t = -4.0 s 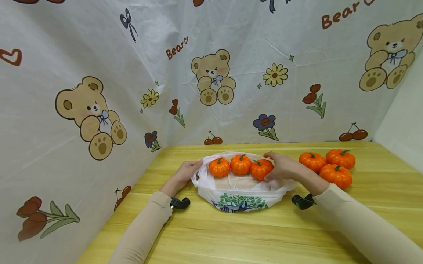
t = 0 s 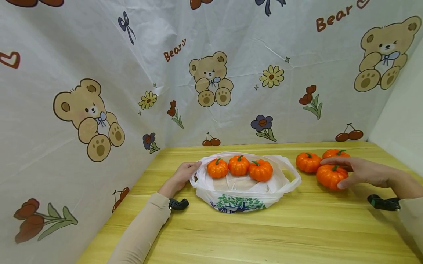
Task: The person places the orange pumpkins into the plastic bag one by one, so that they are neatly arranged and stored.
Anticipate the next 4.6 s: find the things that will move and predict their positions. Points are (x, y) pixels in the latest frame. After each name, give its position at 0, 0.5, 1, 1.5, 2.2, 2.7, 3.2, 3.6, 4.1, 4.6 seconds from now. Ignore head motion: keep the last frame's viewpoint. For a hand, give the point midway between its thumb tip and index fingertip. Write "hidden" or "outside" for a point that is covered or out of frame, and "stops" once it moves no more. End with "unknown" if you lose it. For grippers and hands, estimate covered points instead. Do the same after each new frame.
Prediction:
small orange pumpkin: (332, 177) (325, 171) (310, 164) (293, 157) (260, 155) (243, 162) (230, 167) (223, 174) (217, 181) (217, 183)
right hand: (334, 174) (327, 167) (312, 161) (295, 155) (261, 154) (244, 159) (230, 166) (223, 173) (218, 181) (218, 185)

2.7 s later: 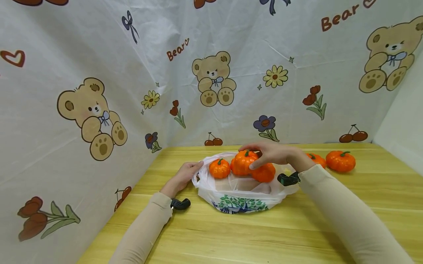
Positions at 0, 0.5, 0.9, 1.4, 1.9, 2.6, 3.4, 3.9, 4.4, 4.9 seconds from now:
small orange pumpkin: (246, 162) (233, 167) (225, 174) (220, 181) stops
right hand: (247, 160) (232, 166) (225, 173) (220, 181) (221, 185) (224, 178) (246, 167) (264, 165) (287, 162) (304, 157)

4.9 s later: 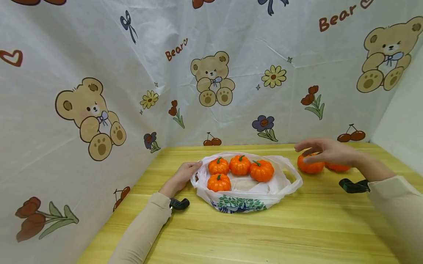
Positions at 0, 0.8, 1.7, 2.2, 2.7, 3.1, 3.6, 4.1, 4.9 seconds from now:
small orange pumpkin: (338, 165) (338, 165) (338, 165) (339, 161) (340, 161) (342, 159) (338, 154) (325, 152) (295, 152)
right hand: (303, 156) (328, 143) (340, 150) (337, 154) (339, 154) (342, 153) (339, 149) (326, 148) (295, 148)

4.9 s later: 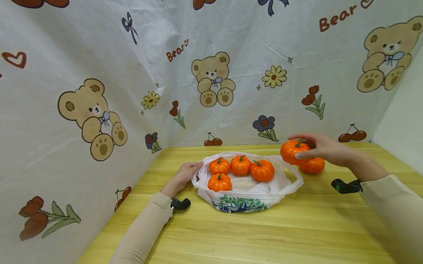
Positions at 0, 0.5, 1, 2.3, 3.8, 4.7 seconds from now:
small orange pumpkin: (295, 152) (277, 156) (263, 159) (242, 178) (243, 182) (243, 182)
right hand: (296, 148) (276, 152) (262, 157) (239, 178) (246, 169) (281, 156)

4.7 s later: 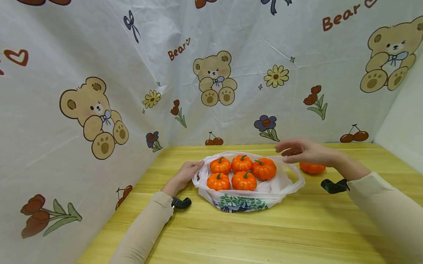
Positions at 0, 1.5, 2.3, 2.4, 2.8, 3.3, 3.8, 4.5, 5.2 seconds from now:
small orange pumpkin: (313, 167) (313, 167) (313, 163) (312, 163) (313, 164) (312, 157) (305, 151) (284, 157) (270, 173)
right hand: (283, 156) (315, 154) (313, 158) (314, 159) (314, 158) (313, 152) (307, 147) (284, 154) (269, 170)

